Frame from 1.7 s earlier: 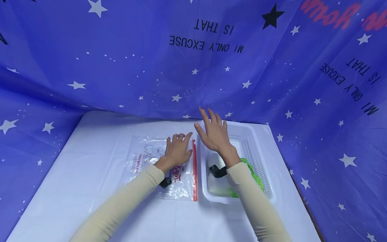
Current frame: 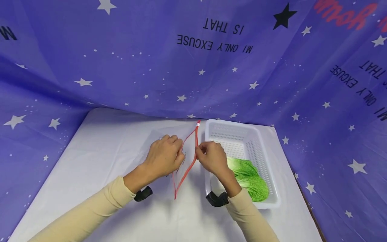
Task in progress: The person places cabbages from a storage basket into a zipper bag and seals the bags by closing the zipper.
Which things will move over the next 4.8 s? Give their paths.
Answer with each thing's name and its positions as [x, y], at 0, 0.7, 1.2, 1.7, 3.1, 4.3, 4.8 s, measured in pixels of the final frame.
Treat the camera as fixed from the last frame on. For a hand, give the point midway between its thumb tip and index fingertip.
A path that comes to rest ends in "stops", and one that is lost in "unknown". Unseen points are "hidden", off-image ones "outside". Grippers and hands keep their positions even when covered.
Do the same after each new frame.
clear zipper bag with red zip: [169, 158] [163, 151] [164, 165] [164, 164] [167, 158] [161, 156] [161, 156]
large leafy napa cabbage: [243, 189] [243, 189] [243, 189] [243, 189] [243, 189] [235, 183] [235, 176]
left hand: [174, 152] [165, 144] [169, 154] [164, 150] [172, 151] [170, 154] [171, 154]
right hand: [196, 153] [170, 160] unknown

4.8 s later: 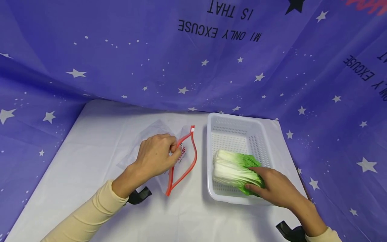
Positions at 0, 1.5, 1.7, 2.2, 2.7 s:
clear zipper bag with red zip: [161, 155] [150, 150] [145, 140] [163, 144] [170, 151]
large leafy napa cabbage: [239, 177] [187, 174] [182, 171] [182, 164] [183, 164]
left hand: [171, 152] [172, 158] [173, 159] [176, 161] [170, 154]
right hand: [246, 179] [189, 173] [182, 169] [184, 167] [193, 158]

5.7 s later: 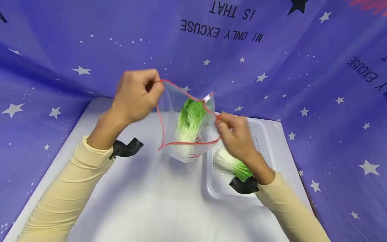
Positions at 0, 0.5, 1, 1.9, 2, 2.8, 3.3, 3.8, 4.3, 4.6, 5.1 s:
clear zipper bag with red zip: hidden hidden [184, 129] [163, 137] [164, 137] [167, 144] [168, 148] [169, 149] [170, 154] [172, 157] [171, 160]
large leafy napa cabbage: hidden hidden [191, 135] [162, 137] [162, 137] [164, 138] [164, 141] [165, 143] [167, 145] [172, 143] hidden
slender napa cabbage: [236, 165] [236, 165] [236, 165] [236, 165] [236, 165] [237, 166] [237, 168] [239, 177] [200, 173] [179, 168] [168, 166]

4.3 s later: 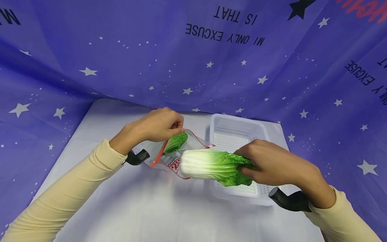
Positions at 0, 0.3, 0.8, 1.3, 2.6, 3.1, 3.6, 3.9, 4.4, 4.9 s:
clear zipper bag with red zip: [175, 153] [177, 157] [176, 160] [177, 163] [173, 147] [185, 137] [180, 146] [180, 145] stops
large leafy napa cabbage: [172, 145] [177, 143] hidden hidden hidden [172, 144] [175, 156] [176, 156] [176, 159] [176, 161]
slender napa cabbage: [218, 166] [196, 161] [183, 162] [180, 157] [179, 142] [189, 127] [176, 141] stops
left hand: [179, 133] [183, 137] [185, 139] [184, 141] [171, 121] [172, 114] unknown
right hand: [242, 171] [222, 167] [199, 166] [189, 158] [189, 171] [190, 146] [211, 141] [215, 141] [223, 132] [181, 120]

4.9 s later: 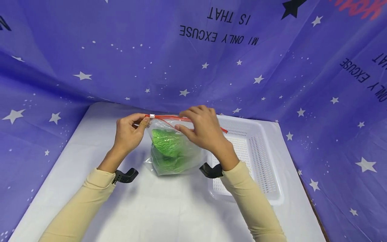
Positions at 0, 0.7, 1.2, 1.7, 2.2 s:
left hand: [147, 118] [149, 121] [146, 120] [144, 120] [134, 118]
right hand: [176, 121] [150, 121] [154, 123] [170, 126] [201, 125]

